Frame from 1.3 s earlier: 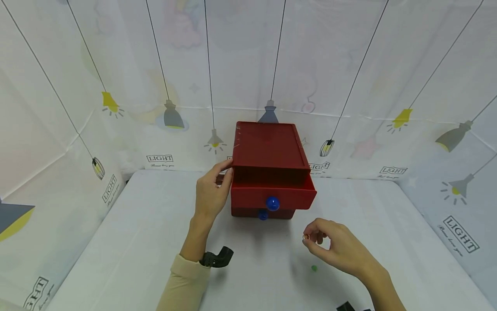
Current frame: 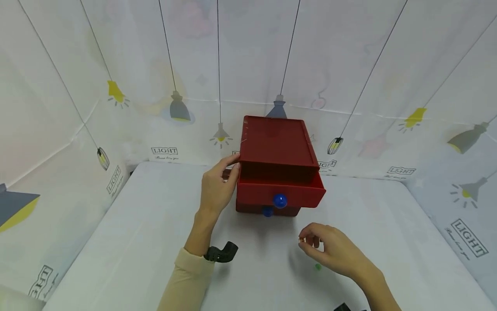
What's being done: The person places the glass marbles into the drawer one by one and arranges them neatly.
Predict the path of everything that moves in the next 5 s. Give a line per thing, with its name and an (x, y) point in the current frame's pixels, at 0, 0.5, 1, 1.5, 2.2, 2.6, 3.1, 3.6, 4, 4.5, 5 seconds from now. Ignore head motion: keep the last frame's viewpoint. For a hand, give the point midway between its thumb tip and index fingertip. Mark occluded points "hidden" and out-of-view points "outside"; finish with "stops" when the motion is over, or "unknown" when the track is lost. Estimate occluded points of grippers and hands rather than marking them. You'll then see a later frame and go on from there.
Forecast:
orange-red glass marble: (302, 240) (308, 235) (313, 228) (319, 225) (323, 203) (324, 194) (324, 182) (324, 180) (322, 179) hidden hidden
right hand: (305, 241) (312, 238) (316, 230) (323, 227) (327, 207) (327, 196) (328, 183) (329, 180) (327, 181) (326, 183) (332, 182)

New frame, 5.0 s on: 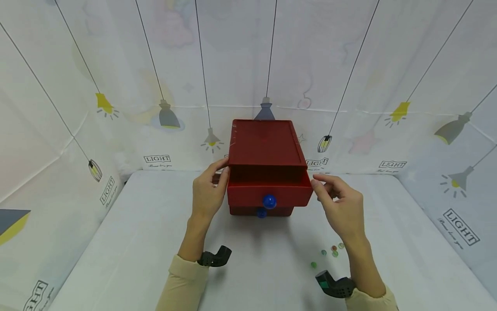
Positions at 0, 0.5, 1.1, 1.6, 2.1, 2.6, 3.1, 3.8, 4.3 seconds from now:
right hand: (318, 180) (327, 179) (331, 180) (329, 181) (312, 187) (313, 189) (321, 191) (332, 201) (336, 206)

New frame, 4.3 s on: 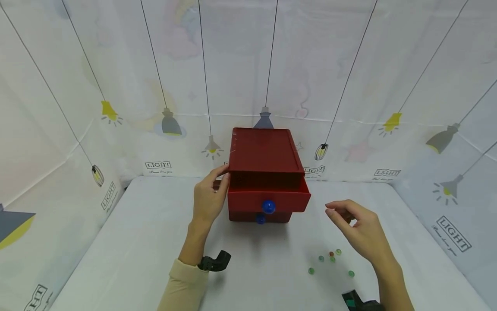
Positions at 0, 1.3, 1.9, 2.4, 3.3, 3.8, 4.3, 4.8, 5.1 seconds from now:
right hand: (332, 209) (334, 215) (321, 220) (322, 224) (337, 244) (344, 251) (346, 254) (345, 251) (344, 250)

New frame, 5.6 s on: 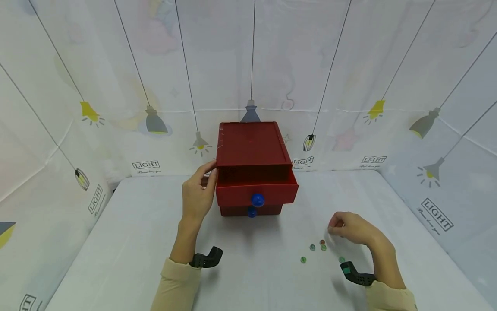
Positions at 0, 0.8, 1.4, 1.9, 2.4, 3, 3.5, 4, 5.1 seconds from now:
pale yellow-green glass marble: (330, 228) (332, 219) (333, 215) (331, 215) (324, 217) (320, 219) (318, 220) (307, 232) (307, 232)
right hand: (334, 229) (336, 220) (336, 216) (334, 216) (327, 218) (323, 220) (321, 221) (318, 221) (312, 228)

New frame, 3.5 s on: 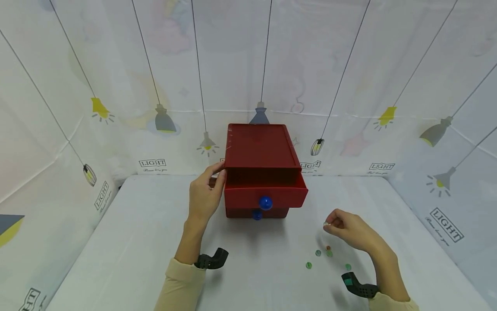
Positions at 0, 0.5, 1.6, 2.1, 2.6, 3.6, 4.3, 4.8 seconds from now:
pale yellow-green glass marble: (325, 225) (313, 237) (313, 237) (313, 236) (319, 228) (330, 206) (336, 196) (328, 193)
right hand: (329, 226) (325, 226) (319, 233) (317, 235) (321, 227) (334, 208) (342, 199) (333, 196)

